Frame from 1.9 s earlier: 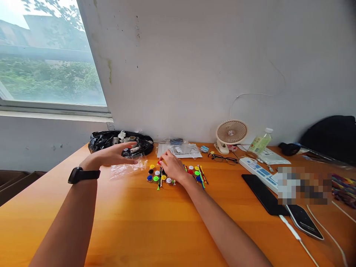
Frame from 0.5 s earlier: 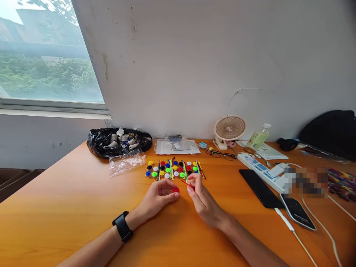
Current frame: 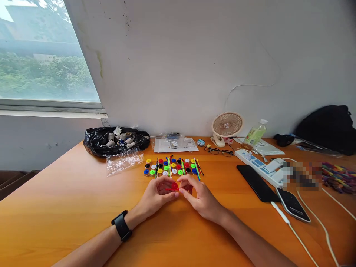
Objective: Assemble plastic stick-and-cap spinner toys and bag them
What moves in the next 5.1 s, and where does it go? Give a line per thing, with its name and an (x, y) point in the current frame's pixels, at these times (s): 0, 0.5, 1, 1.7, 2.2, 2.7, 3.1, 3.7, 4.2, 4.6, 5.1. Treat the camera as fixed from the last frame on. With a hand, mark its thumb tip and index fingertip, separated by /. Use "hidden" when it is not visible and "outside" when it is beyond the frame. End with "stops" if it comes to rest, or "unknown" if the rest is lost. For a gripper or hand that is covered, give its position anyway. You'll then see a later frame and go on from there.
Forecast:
red plastic cap: (175, 187) (176, 188) (175, 188) (172, 188) (174, 190) (174, 189) (172, 181) (171, 180) (171, 180) (175, 187) (178, 191)
red plastic stick: (182, 188) (179, 190) (179, 190) (176, 189) (172, 193) (177, 187) (174, 181) (173, 180) (173, 180) (176, 187) (179, 191)
left hand: (179, 194)/(176, 186) (178, 192)/(179, 189) (177, 193)/(180, 190) (176, 192)/(177, 190) (176, 193)/(175, 193) (176, 187)/(174, 184) (173, 181)/(171, 179) (171, 180)/(170, 178) (171, 180)/(170, 178) (175, 185)/(174, 183) (178, 190)/(175, 187)
right hand: (181, 189)/(177, 184) (181, 191)/(177, 191) (182, 191)/(176, 192) (184, 191)/(177, 192) (183, 190)/(179, 194) (189, 183)/(183, 170) (193, 181)/(200, 199) (188, 184)/(196, 201) (184, 187)/(196, 198) (185, 189)/(195, 198) (182, 192)/(194, 201)

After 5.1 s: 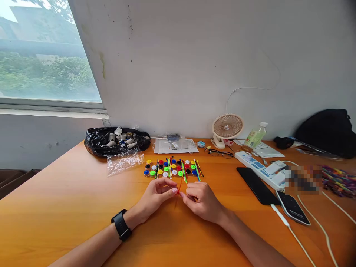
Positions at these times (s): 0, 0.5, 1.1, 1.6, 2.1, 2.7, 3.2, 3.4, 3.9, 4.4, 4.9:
red plastic cap: (177, 191) (177, 191) (175, 191) (214, 186) stops
red plastic stick: (179, 191) (179, 190) (175, 189) (211, 184) (212, 184) (215, 187) stops
left hand: (178, 190)/(175, 187) (177, 189)/(177, 186) (178, 188)/(181, 188) (176, 187)/(181, 187) (170, 181)/(171, 182) (155, 171)/(153, 174) (155, 180)/(151, 184) (156, 178)/(152, 181) (155, 175)/(154, 178) (154, 173)/(155, 171) (156, 174)/(155, 177)
right hand: (182, 193)/(194, 202) (181, 197)/(183, 194) (179, 195)/(177, 194) (213, 179)/(214, 183) (212, 184)/(214, 185) (216, 182)/(216, 185) (219, 180)/(219, 184) (219, 181)/(219, 185) (219, 183)/(218, 187) stops

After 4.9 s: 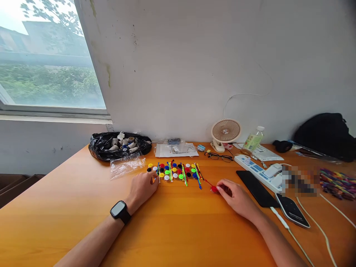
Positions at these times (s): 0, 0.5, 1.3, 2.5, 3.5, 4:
black plastic cap: (149, 170) (149, 170) (149, 170) (149, 170) (147, 170) (175, 188)
black plastic stick: (158, 172) (158, 172) (157, 173) (177, 183) (182, 179) (176, 182)
left hand: (157, 178)/(156, 180) (156, 179)/(155, 181) (155, 177)/(153, 179) (161, 176)/(160, 173) (151, 168)/(151, 164) (177, 192)/(176, 185)
right hand: (218, 186)/(218, 191) (218, 186)/(217, 192) (216, 185)/(217, 191) (185, 181)/(181, 181) (189, 178)/(186, 182) (185, 184)/(180, 185)

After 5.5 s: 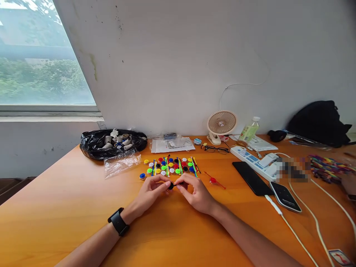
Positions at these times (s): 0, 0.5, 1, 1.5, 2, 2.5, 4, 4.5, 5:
black plastic cap: (171, 185) (171, 182) (171, 182) (187, 181) (207, 169) (201, 162) hidden hidden hidden
black plastic stick: (176, 185) (174, 182) (174, 184) (190, 182) (212, 170) (205, 163) hidden (226, 176) (226, 176)
left hand: (170, 183)/(171, 184) (169, 181)/(171, 179) (170, 181)/(170, 179) (185, 180)/(185, 178) (206, 169)/(208, 168) (201, 162)/(199, 160) (145, 175)/(151, 168) (141, 173)/(151, 164) (138, 170)/(148, 160)
right hand: (178, 185)/(175, 187) (181, 179)/(177, 170) (191, 173)/(198, 192) (239, 143)/(226, 161) (251, 143)/(235, 158) (208, 158)/(206, 159) (208, 173)/(211, 170) (195, 170)/(199, 174) (193, 171)/(196, 175)

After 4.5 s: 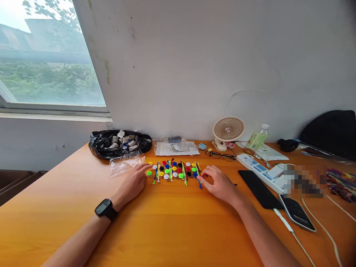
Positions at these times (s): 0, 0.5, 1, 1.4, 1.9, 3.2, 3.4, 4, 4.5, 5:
blue plastic stick: (197, 171) (198, 172) (198, 172) (198, 172) (198, 172) (196, 175) (177, 185) (175, 191) (168, 197) (167, 196)
left hand: (145, 175)/(155, 166) (142, 172)/(152, 162) (154, 175)/(159, 171) (152, 174)/(156, 170) (151, 174)/(155, 174) (156, 176)/(156, 179) (166, 188)/(167, 191) (164, 187)/(171, 175) (176, 201)/(174, 193) (173, 197)/(174, 191)
right hand: (199, 176)/(203, 181) (197, 177)/(200, 181) (197, 177)/(201, 182) (197, 177)/(201, 182) (197, 177)/(200, 182) (195, 179)/(194, 176) (186, 189)/(182, 178) (185, 187)/(185, 194) (179, 193)/(177, 196) (179, 195)/(177, 198)

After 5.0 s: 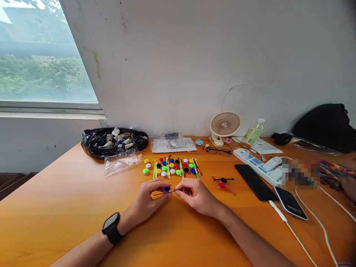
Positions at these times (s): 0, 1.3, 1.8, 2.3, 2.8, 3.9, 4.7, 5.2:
blue plastic cap: (167, 189) (169, 190) (169, 188) (170, 189) (173, 192) (173, 192) (184, 191) hidden
blue plastic stick: (165, 193) (171, 191) (171, 190) (172, 190) (174, 192) (174, 194) (181, 190) (210, 183)
left hand: (171, 194)/(172, 188) (169, 188)/(169, 186) (169, 187)/(169, 185) (169, 190)/(170, 187) (171, 195)/(171, 190) (171, 194)/(171, 191) (166, 190)/(169, 188) (150, 176)/(152, 172)
right hand: (177, 191)/(175, 194) (178, 203)/(178, 182) (179, 191)/(190, 198) (177, 191)/(178, 192) (177, 193)/(181, 195) (177, 194)/(180, 196) (185, 195)/(183, 194) (213, 184)/(214, 184)

